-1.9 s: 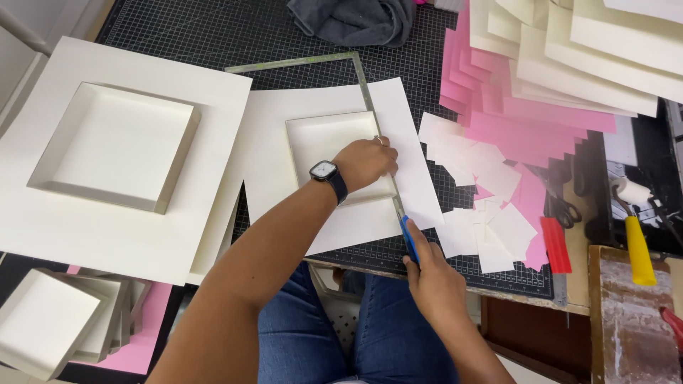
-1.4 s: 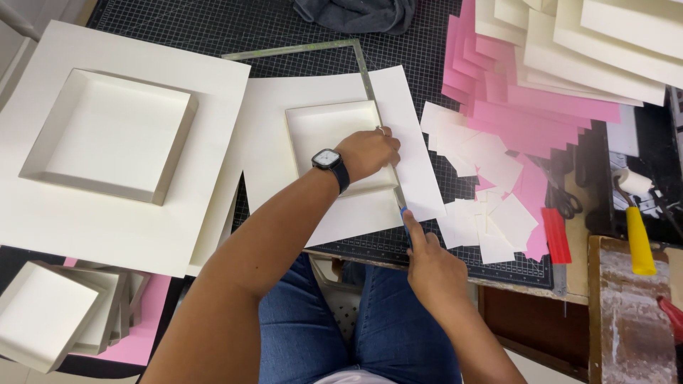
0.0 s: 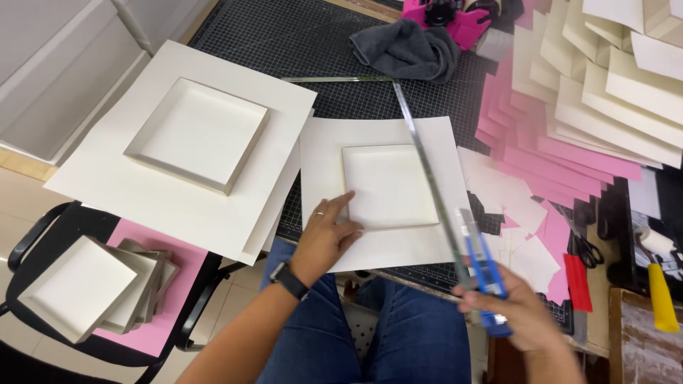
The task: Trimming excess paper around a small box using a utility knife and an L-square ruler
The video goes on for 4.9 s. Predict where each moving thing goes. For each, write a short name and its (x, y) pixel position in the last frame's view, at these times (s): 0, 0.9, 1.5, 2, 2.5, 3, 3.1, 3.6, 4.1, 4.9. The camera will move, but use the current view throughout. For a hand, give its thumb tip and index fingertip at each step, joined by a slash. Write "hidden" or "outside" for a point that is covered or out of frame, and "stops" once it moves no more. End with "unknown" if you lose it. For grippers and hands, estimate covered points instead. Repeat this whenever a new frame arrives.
blue utility knife: (485, 275) (394, 267) (417, 276) (416, 277) (394, 248) (390, 245) (389, 245) (388, 246) (403, 284) (454, 272)
metal L-square ruler: (417, 144) (349, 140) (348, 151) (348, 150) (348, 150) (348, 150) (348, 150) (348, 150) (348, 150) (368, 142)
small box on white paper sheet: (388, 188) (396, 157) stops
left hand: (360, 234)/(360, 229) (345, 181)/(347, 157) (366, 207)/(355, 175) (369, 211)/(355, 173) (370, 211)/(355, 174) (371, 212)/(355, 176) (372, 212)/(356, 177) (372, 213)/(356, 177) (370, 212)/(356, 175) (380, 204)/(385, 183)
right hand: (467, 300)/(463, 262) (381, 297)/(382, 263) (402, 305)/(408, 281) (402, 304)/(410, 277) (394, 266)/(396, 230) (391, 263)/(390, 227) (391, 262)/(390, 227) (392, 264)/(390, 229) (410, 305)/(403, 263) (430, 295)/(421, 257)

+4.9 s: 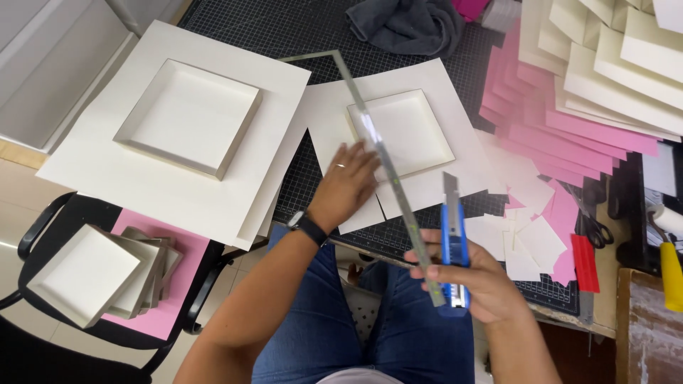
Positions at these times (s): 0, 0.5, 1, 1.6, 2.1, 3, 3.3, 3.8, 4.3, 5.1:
blue utility knife: (454, 251) (524, 271) (509, 279) (462, 274) (451, 273) (456, 263) (443, 244) (434, 242) (432, 263) (510, 248)
metal L-square ruler: (365, 119) (476, 126) (463, 136) (435, 129) (427, 129) (431, 139) stops
small box on white paper sheet: (400, 134) (371, 151) (366, 153) (380, 149) (388, 146) stops
left hand: (378, 184)/(383, 162) (394, 209)/(410, 171) (428, 191)/(435, 168) (414, 189)/(416, 172) (400, 199)/(417, 201) (424, 226)/(426, 204) (423, 225)/(421, 205) (421, 227)/(420, 204) (421, 228)/(421, 206) (427, 242)/(431, 220)
right hand: (427, 274)/(419, 236) (494, 285)/(495, 256) (481, 295)/(484, 264) (436, 292)/(446, 258) (427, 290)/(433, 260) (435, 278)/(459, 253) (436, 260)/(449, 229) (425, 258)/(438, 229) (425, 287)/(438, 253) (489, 267)/(507, 255)

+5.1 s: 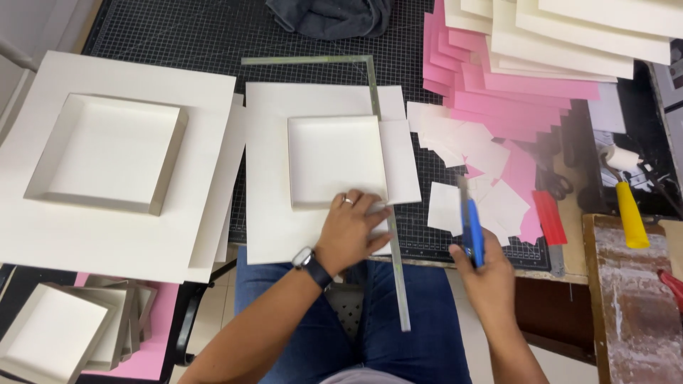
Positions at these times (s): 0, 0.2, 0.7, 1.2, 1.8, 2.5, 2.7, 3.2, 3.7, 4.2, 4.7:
blue utility knife: (472, 225) (445, 190) (438, 163) (415, 142) (412, 136) (398, 113) (394, 113) (397, 145) (435, 143) (420, 281) (486, 234)
metal L-square ruler: (380, 130) (380, 130) (380, 130) (380, 130) (380, 130) (380, 130) (380, 130) (380, 130) (380, 130) (384, 135) (403, 113)
small box on white paper sheet: (336, 161) (336, 161) (340, 167) (343, 162) (339, 164) (339, 164) (339, 164) (339, 164) (339, 164) (339, 164) (348, 174)
white paper corner offcut: hidden hidden hidden hidden hidden hidden (395, 103) (395, 103) (431, 112) stops
left hand: (390, 235)/(390, 211) (386, 203)/(387, 182) (367, 130)/(369, 123) (372, 126)/(372, 121) (371, 126)/(384, 113) (371, 127)/(377, 117) (370, 127)/(376, 115) (368, 128)/(376, 117) (369, 127)/(378, 115) (342, 184)/(348, 164) (363, 230)/(380, 202)
right hand: (454, 248)/(471, 232) (429, 211)/(445, 194) (420, 173)/(431, 161) (404, 163)/(413, 148) (405, 159)/(412, 142) (393, 129)/(398, 99) (390, 130)/(395, 100) (395, 164)/(397, 137) (427, 162)/(436, 134) (400, 297)/(410, 295) (460, 256)/(462, 231)

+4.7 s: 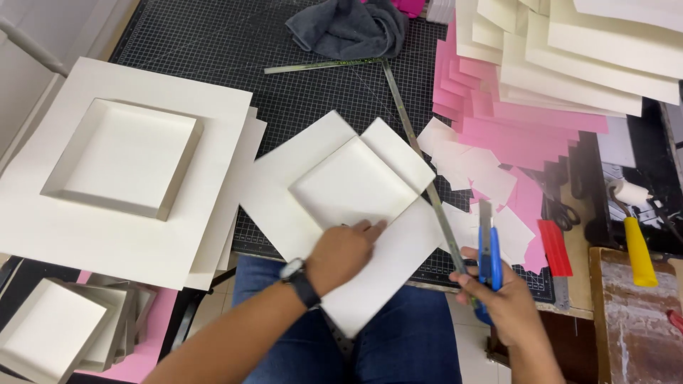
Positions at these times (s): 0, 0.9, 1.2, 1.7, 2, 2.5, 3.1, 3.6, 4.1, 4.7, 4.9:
blue utility knife: (488, 259) (431, 287) (430, 287) (449, 278) (418, 255) (406, 244) (409, 263) (442, 284) (488, 267) (359, 253) (351, 270)
metal L-square ruler: (411, 133) (385, 144) (383, 141) (383, 140) (383, 140) (383, 140) (383, 140) (383, 140) (397, 136) (308, 129) (302, 138)
small box on white paper sheet: (353, 190) (342, 166) (342, 162) (342, 162) (342, 162) (342, 162) (342, 162) (342, 162) (335, 169) (355, 154) (356, 153)
left hand: (365, 247)/(383, 219) (388, 167)/(381, 136) (387, 178)/(392, 190) (388, 179)/(391, 189) (386, 179)/(390, 189) (386, 178)/(390, 188) (385, 177)/(392, 188) (388, 179)/(404, 183) (311, 220)/(316, 206) (304, 197)/(299, 176) (311, 205)/(307, 181)
right hand: (461, 279)/(464, 254) (416, 307)/(420, 278) (415, 305)/(420, 287) (435, 293)/(448, 274) (410, 271)/(421, 233) (398, 259)/(406, 222) (406, 286)/(411, 245) (423, 299)/(436, 301) (468, 290)/(464, 256) (336, 285)/(342, 250) (331, 300)/(337, 266)

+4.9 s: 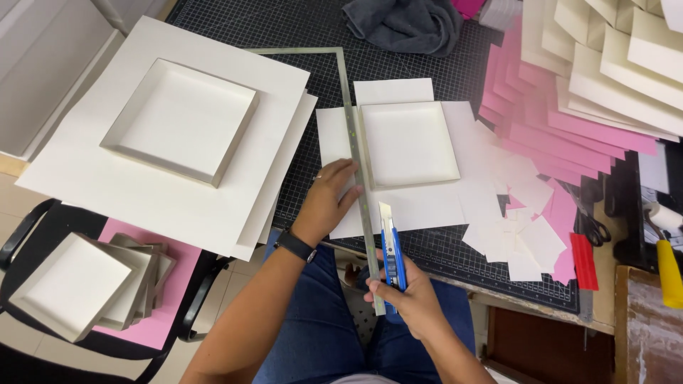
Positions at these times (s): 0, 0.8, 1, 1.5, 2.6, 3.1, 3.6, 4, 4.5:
blue utility knife: (392, 256) (403, 270) (405, 265) (382, 235) (393, 277) (400, 274) (468, 254) (527, 275) (520, 282)
metal L-square ruler: (351, 123) (356, 130) (356, 130) (356, 130) (356, 130) (356, 130) (375, 105) (471, 104) (469, 136)
small box on white paper sheet: (408, 144) (408, 144) (408, 144) (408, 144) (408, 144) (408, 144) (408, 146) (377, 157) (363, 157)
left hand: (360, 189)/(359, 165) (368, 207)/(362, 169) (368, 207)/(362, 170) (369, 208)/(360, 172) (367, 207)/(362, 170) (366, 206)/(358, 167) (386, 200)/(389, 174) (399, 201)/(419, 172) (444, 210)/(440, 159)
right hand: (372, 283)/(377, 252) (384, 291)/(391, 268) (393, 286)/(411, 248) (379, 252)/(384, 216) (392, 302)/(392, 261) (378, 304)/(390, 287) (436, 292)/(433, 249) (492, 298)/(494, 260) (490, 303)/(492, 270)

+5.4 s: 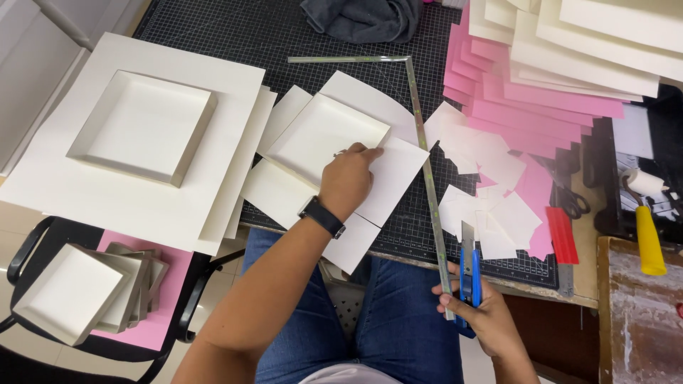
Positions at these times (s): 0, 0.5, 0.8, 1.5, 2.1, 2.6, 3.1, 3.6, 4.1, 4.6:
blue utility knife: (470, 277) (440, 274) (429, 276) (419, 280) (409, 233) (403, 227) (414, 282) (474, 263) (455, 176) (448, 158)
metal L-square ruler: (422, 130) (405, 129) (385, 129) stops
small box on white paper sheet: (328, 144) (341, 148) (341, 148) (341, 148) (341, 148) (341, 148) (341, 148) (341, 148) (341, 148) (344, 161)
white paper corner offcut: hidden hidden hidden hidden (413, 209) (413, 209) (413, 209) (458, 207) (474, 203) hidden
left hand: (357, 173)/(382, 151) (385, 179)/(390, 148) (369, 194)/(387, 173) (393, 216)/(392, 196) (392, 216)/(389, 199) (392, 216)/(389, 199) (393, 216)/(390, 197) (395, 215)/(391, 197) (380, 158)/(381, 136) (374, 127)/(386, 110)
right hand: (442, 298)/(447, 265) (414, 296)/(427, 261) (406, 298)/(413, 265) (399, 300)/(406, 265) (402, 250)/(413, 214) (400, 244)/(406, 210) (412, 309)/(419, 266) (466, 284)/(481, 249) (437, 187)/(452, 175) (432, 162)/(439, 149)

